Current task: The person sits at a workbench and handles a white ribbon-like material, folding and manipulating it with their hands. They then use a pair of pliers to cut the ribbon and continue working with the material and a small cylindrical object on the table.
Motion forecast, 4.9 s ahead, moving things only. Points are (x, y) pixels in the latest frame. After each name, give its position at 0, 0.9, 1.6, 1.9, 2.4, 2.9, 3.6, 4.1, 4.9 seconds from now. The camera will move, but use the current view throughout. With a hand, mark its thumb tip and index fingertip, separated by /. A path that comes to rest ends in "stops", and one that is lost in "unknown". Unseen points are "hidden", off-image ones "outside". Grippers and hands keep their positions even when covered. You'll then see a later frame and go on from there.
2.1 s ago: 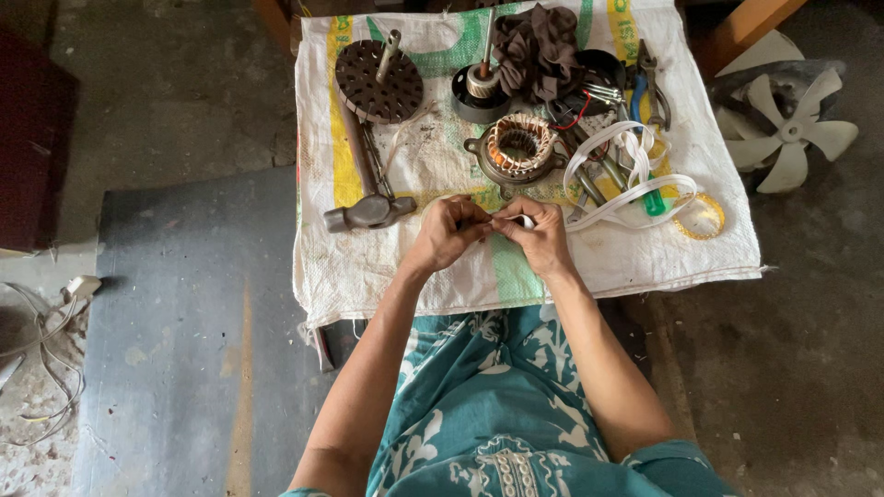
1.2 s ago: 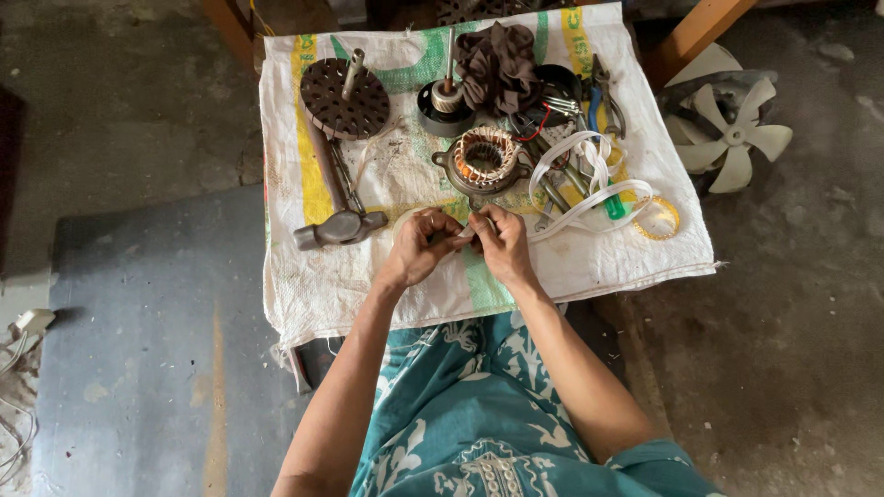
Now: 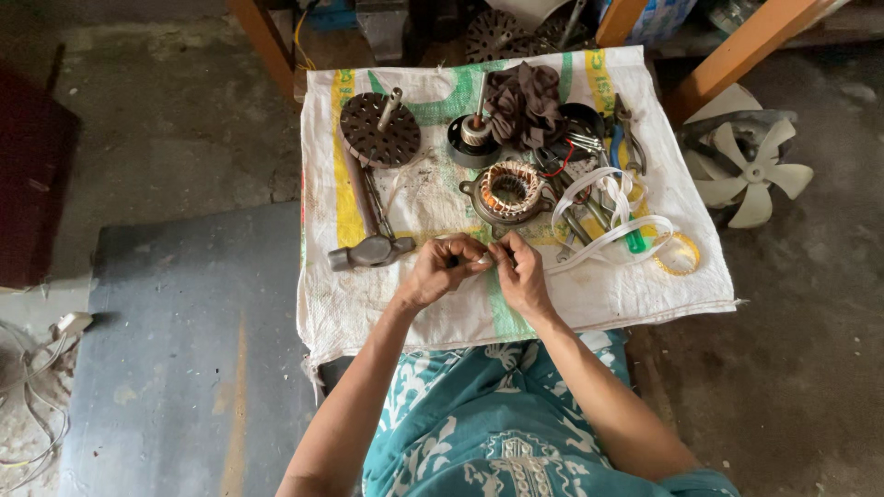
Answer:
white ribbon: (485, 258) (488, 260) (488, 258) (493, 256) (510, 256) stops
right hand: (492, 245)/(500, 252) (499, 243)/(504, 253) (500, 239)/(502, 250) (506, 240)/(509, 255) (483, 265)/(493, 262) (487, 254)/(494, 265) (495, 255)/(495, 258) (485, 264)/(489, 259) (484, 268)/(487, 260)

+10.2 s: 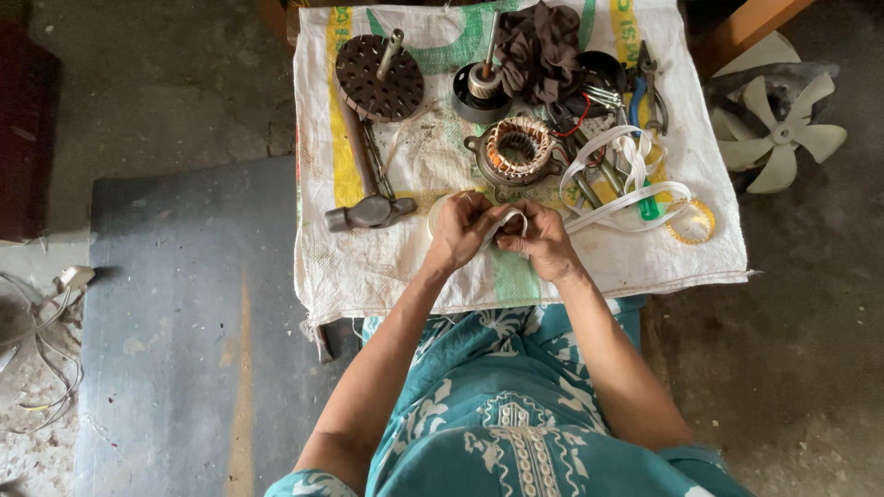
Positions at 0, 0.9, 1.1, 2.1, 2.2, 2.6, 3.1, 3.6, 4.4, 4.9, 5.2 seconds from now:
right hand: (501, 245)/(501, 217) (494, 232)/(492, 224) (497, 234)/(492, 225) (499, 233)/(499, 219) (498, 232)/(499, 220) (498, 229)/(499, 221) (498, 231)/(494, 219) (497, 234)/(490, 224) (494, 222)/(499, 214) stops

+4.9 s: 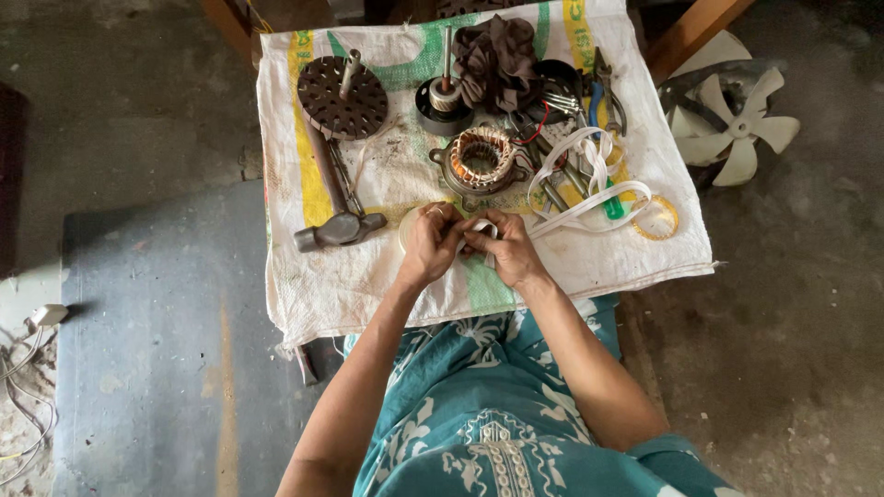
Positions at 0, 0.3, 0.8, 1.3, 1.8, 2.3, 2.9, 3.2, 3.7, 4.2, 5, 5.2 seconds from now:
left hand: (466, 223)/(459, 229) (463, 226)/(461, 223) (465, 225)/(459, 228) (471, 219)/(462, 231) (479, 239)/(465, 232) (469, 242)/(468, 236) (466, 242)/(463, 236) (462, 241)/(464, 229) (470, 224)/(461, 225) (468, 226)/(459, 224) (469, 222)/(462, 226) (465, 216)/(458, 225)
right hand: (468, 236)/(465, 228) (466, 237)/(462, 231) (468, 237)/(463, 230) (480, 231)/(469, 224) (485, 225)/(478, 226) (478, 241)/(476, 227) (476, 236)/(474, 234) (474, 232)/(476, 232) (476, 230)/(478, 231) (471, 232)/(479, 235) (479, 231)/(481, 231) (488, 227)/(488, 221)

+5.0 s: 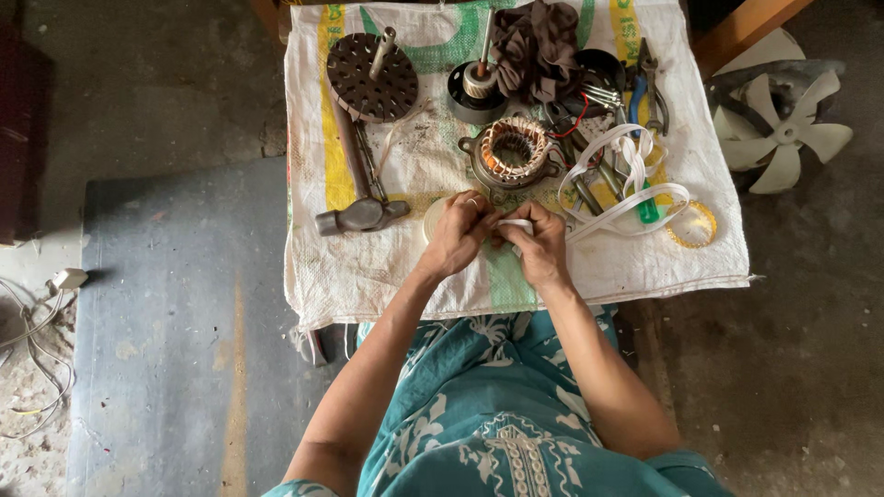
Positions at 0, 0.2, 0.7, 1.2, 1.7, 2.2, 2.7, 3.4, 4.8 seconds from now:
left hand: (495, 217)/(487, 221) (492, 210)/(484, 219) (495, 210)/(486, 221) (502, 235)/(489, 222) (493, 228)/(489, 219) (492, 227)/(491, 216) (492, 226)/(491, 216) (485, 229)/(489, 222) (493, 234)/(494, 224)
right hand: (504, 227)/(506, 227) (514, 223)/(514, 217) (499, 228)/(502, 224) (503, 221)/(504, 219) (503, 223)/(499, 210) (513, 227)/(504, 212) (506, 221)/(507, 218) (505, 228)/(504, 222) (519, 206)/(519, 212)

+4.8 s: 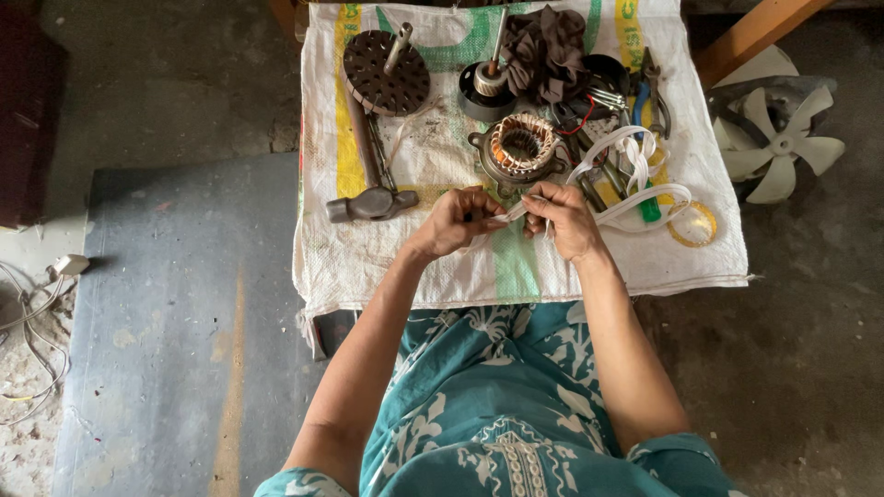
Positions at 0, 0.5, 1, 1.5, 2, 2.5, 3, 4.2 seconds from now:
white ribbon: (517, 211) (524, 196) (496, 225) (514, 213) (515, 211) (515, 210) (517, 211) (511, 214)
left hand: (499, 227)/(501, 218) (501, 213)/(503, 219) (502, 211)/(501, 210) (505, 215)/(500, 216) (504, 213)/(501, 217) (506, 211)/(503, 217) (508, 207)/(499, 222) (510, 216)/(501, 220)
right hand: (526, 201)/(526, 207) (513, 190)/(514, 188) (505, 221)/(511, 223) (508, 219)/(517, 225) (506, 220)/(512, 227) (518, 220)/(512, 218) (509, 223)/(511, 219) (507, 235)/(500, 216)

